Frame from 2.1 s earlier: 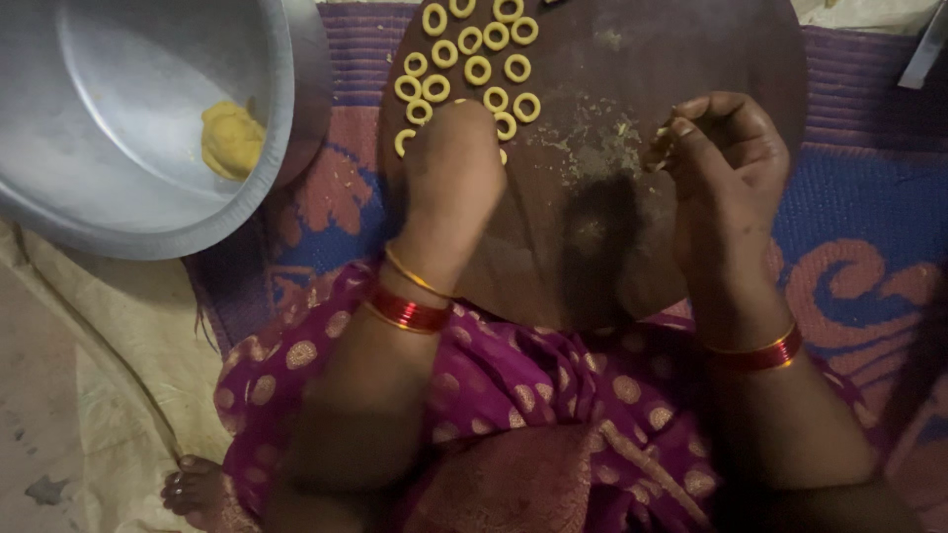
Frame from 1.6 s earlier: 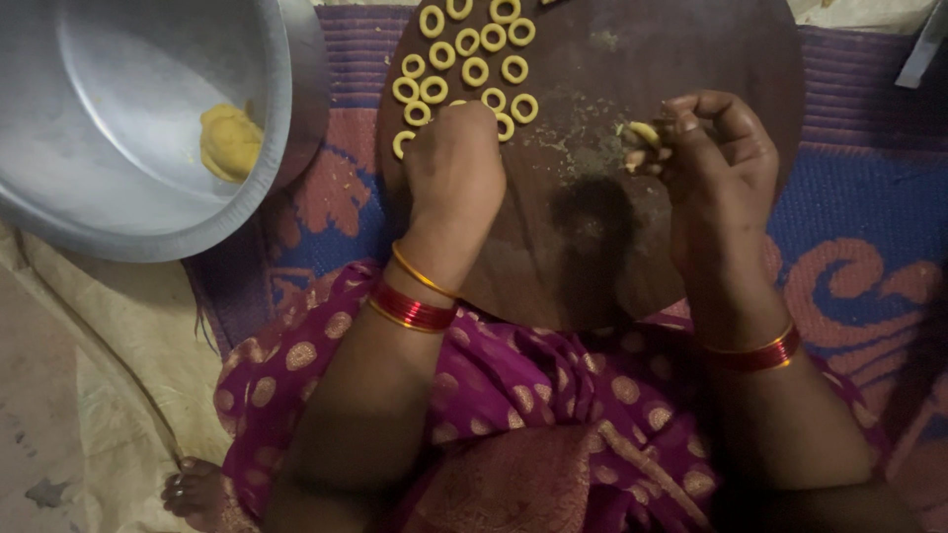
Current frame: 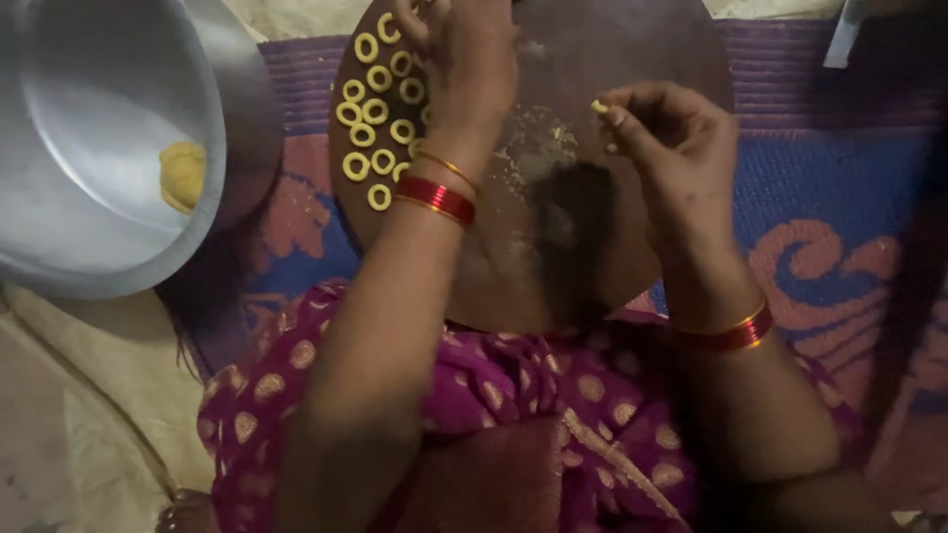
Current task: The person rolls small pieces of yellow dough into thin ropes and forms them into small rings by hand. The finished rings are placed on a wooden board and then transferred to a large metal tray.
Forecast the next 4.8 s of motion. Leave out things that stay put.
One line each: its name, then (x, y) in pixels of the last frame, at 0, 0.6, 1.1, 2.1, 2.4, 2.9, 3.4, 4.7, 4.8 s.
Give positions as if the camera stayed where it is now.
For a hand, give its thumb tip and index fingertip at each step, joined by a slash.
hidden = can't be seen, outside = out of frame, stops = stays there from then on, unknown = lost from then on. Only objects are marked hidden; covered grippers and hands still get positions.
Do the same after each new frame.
yellow dough rope: hidden (642, 47) (654, 48) (534, 150) (553, 160) (556, 164) (535, 139) (557, 172) (540, 176)
small yellow dough piece: (601, 110) (681, 71) (702, 52) hidden hidden hidden hidden hidden hidden
left hand: (511, 18)/outside (645, 49)/(576, 60) (651, 77)/(647, 80) (544, 155)/(548, 138) (559, 167)/(556, 135) (560, 174)/(559, 148) (532, 145)/(532, 127) (555, 172)/(557, 161) (553, 170)/(548, 154)
right hand: (608, 112)/(608, 98) (687, 77)/(681, 65) (705, 64)/(705, 51) (555, 183)/(564, 148) (566, 187)/(571, 143) (569, 179)/(575, 150) (582, 173)/(620, 47) (551, 183)/(548, 149) (560, 202)/(553, 151)

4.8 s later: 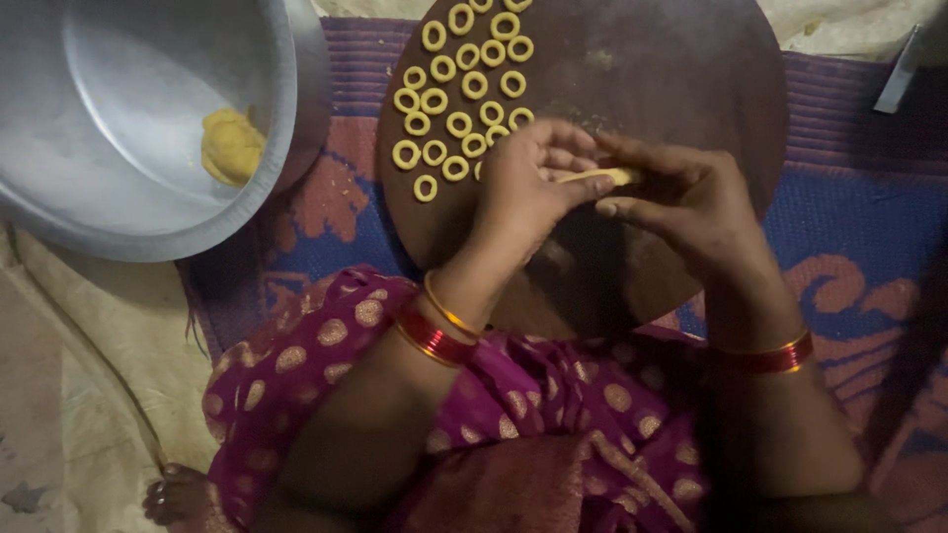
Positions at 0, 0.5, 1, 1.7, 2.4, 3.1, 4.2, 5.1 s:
yellow dough rope: (600, 178) (616, 178) (584, 229) (564, 231) (568, 200) (527, 242) stops
left hand: (609, 174)/(603, 157) (609, 182)/(602, 152) (567, 145)/(569, 137) (340, 111)/(306, 123) (386, 132)/(376, 137) outside outside outside
right hand: (618, 206)/(614, 154) (628, 187)/(630, 172) (573, 231)/(569, 209) (588, 175)/(592, 168) (566, 205)/(582, 190) (620, 212)/(628, 187) (739, 197)/(737, 205) (708, 223)/(727, 217)

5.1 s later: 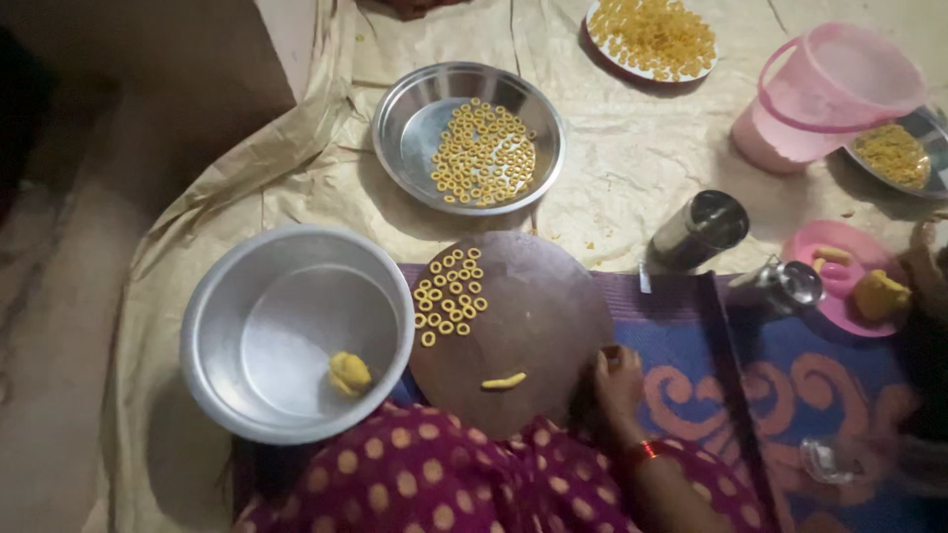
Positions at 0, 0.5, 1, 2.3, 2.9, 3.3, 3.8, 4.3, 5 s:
round wooden board: (511, 335) (511, 335) (511, 335) (511, 335) (511, 335) (511, 335) (511, 335) (530, 296) (564, 279)
large steel tray of dough rings: (468, 138) (449, 121) (458, 140) (344, 253) (336, 250) (344, 244) stops
yellow dough rope: (504, 382) (504, 382) (504, 382) (504, 382) (522, 316) (518, 263) (609, 300) (622, 283) (667, 299)
left hand: (192, 357)/(221, 358) (247, 291)/(261, 302) (255, 284)/(266, 292) (256, 341)/(247, 341) (259, 344)/(237, 355) (260, 329)/(191, 335) (539, 338)/(520, 327) (467, 310)/(445, 314) (478, 290)/(452, 296)
right hand: (601, 353)/(610, 351) (517, 185)/(517, 195) (529, 189)/(525, 180) (466, 209)/(466, 225) (520, 322)/(519, 309) (520, 281)/(526, 256) (607, 298)/(609, 296) (610, 274)/(616, 287) (652, 290)/(654, 309)

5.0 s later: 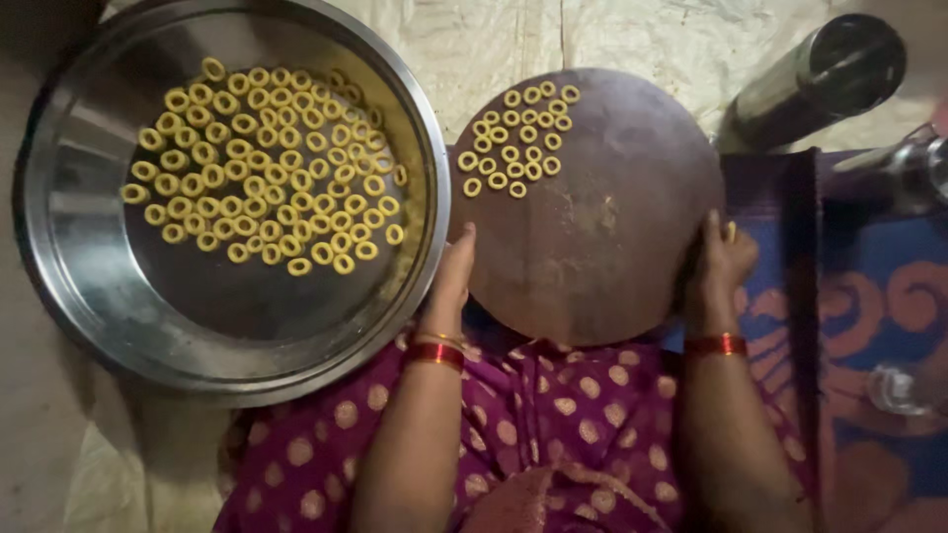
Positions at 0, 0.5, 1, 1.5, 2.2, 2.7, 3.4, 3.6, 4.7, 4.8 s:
round wooden board: (584, 207) (586, 231) (583, 233) (579, 245) (564, 248) (549, 263) stops
yellow dough rope: (730, 231) (710, 282) (725, 247) (696, 304) (691, 293) (646, 297) (579, 302) (563, 296) stops
left hand: (469, 224)/(440, 226) (474, 208)/(454, 206) (470, 268)/(468, 263) (431, 226)/(426, 219) (454, 250)/(443, 243) (528, 292)/(498, 275) (647, 402)/(640, 392) (615, 390)/(600, 389) (533, 259)/(542, 208) (533, 256)/(541, 207)
right hand: (709, 213)/(708, 239) (702, 259)/(696, 282) (708, 218)/(708, 251) (685, 292)/(680, 290) (672, 280)/(670, 288) (683, 268)/(690, 246) (607, 279)/(608, 271) (624, 247)/(625, 237) (561, 228)/(566, 218) (560, 229)/(566, 219)

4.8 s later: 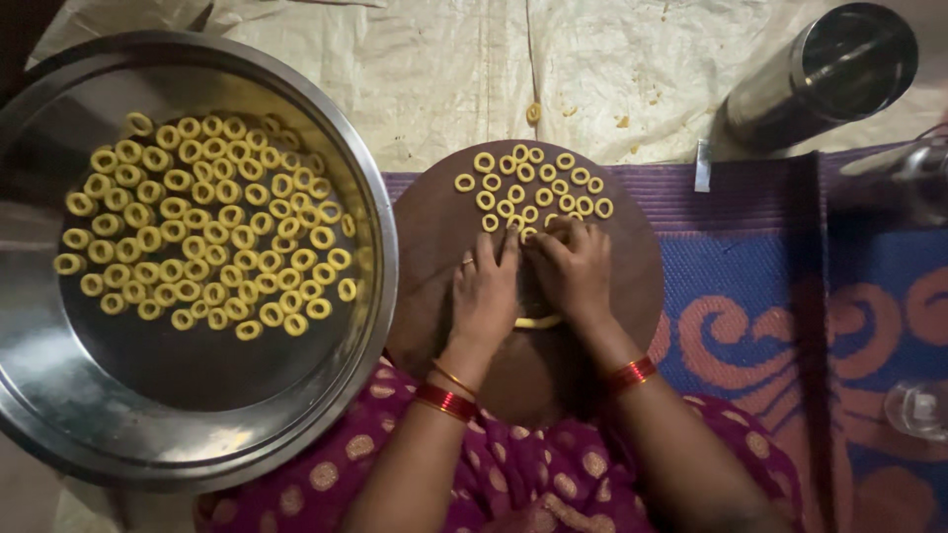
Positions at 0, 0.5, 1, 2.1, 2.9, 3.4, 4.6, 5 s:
yellow dough ring: (517, 222) (517, 222) (517, 222) (517, 222) (510, 229) (510, 239) (261, 292) (303, 334)
left hand: (503, 278)/(509, 226) (502, 275)/(509, 226) (499, 276)/(505, 227) (502, 264)/(506, 225) (504, 262)/(507, 231) (503, 255)/(503, 238) (303, 276)/(286, 277) (315, 304)/(309, 298)
right hand: (530, 250)/(535, 239) (530, 251)/(536, 241) (531, 254)/(538, 239) (550, 236)/(550, 232) (559, 233)/(554, 231) (558, 232)/(553, 231) (535, 238)/(547, 207) (535, 242)/(549, 210)

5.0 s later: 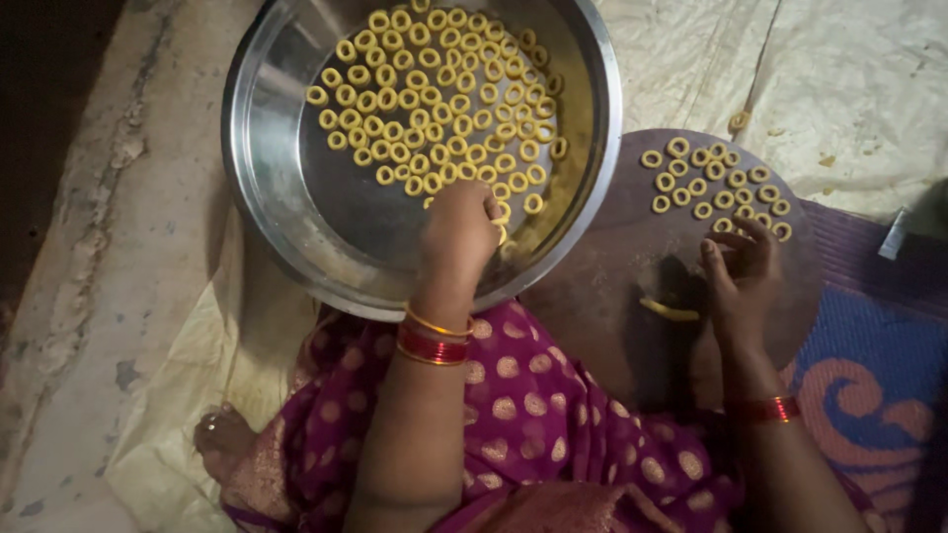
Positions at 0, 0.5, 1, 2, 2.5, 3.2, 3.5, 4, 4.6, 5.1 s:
yellow dough ring: hidden (463, 223) (469, 243) stops
yellow dough ring: (723, 227) (723, 227) (723, 227) (723, 227) (723, 227) (685, 249) (658, 248) (689, 242) (552, 223) (457, 209)
yellow dough ring: hidden hidden hidden (744, 234) (744, 234) (744, 234) (744, 234) (743, 239) (740, 243) (713, 241)
left hand: (490, 220)/(490, 211) (460, 216)/(448, 205) (454, 209)/(447, 206) (712, 276)/(685, 269) (645, 235)/(654, 212) (683, 257)/(687, 243) (664, 253)/(660, 250) (677, 249)/(685, 232) (515, 242)/(504, 231) (590, 219)/(579, 219)
right hand: (708, 246)/(736, 222) (713, 243)/(739, 221) (712, 246)/(737, 224) (729, 244)/(731, 244) (726, 251)/(733, 241) (704, 251)/(701, 248) (758, 248)/(765, 249) (748, 242)/(759, 247) (744, 247)/(763, 241) (722, 250)/(731, 241)

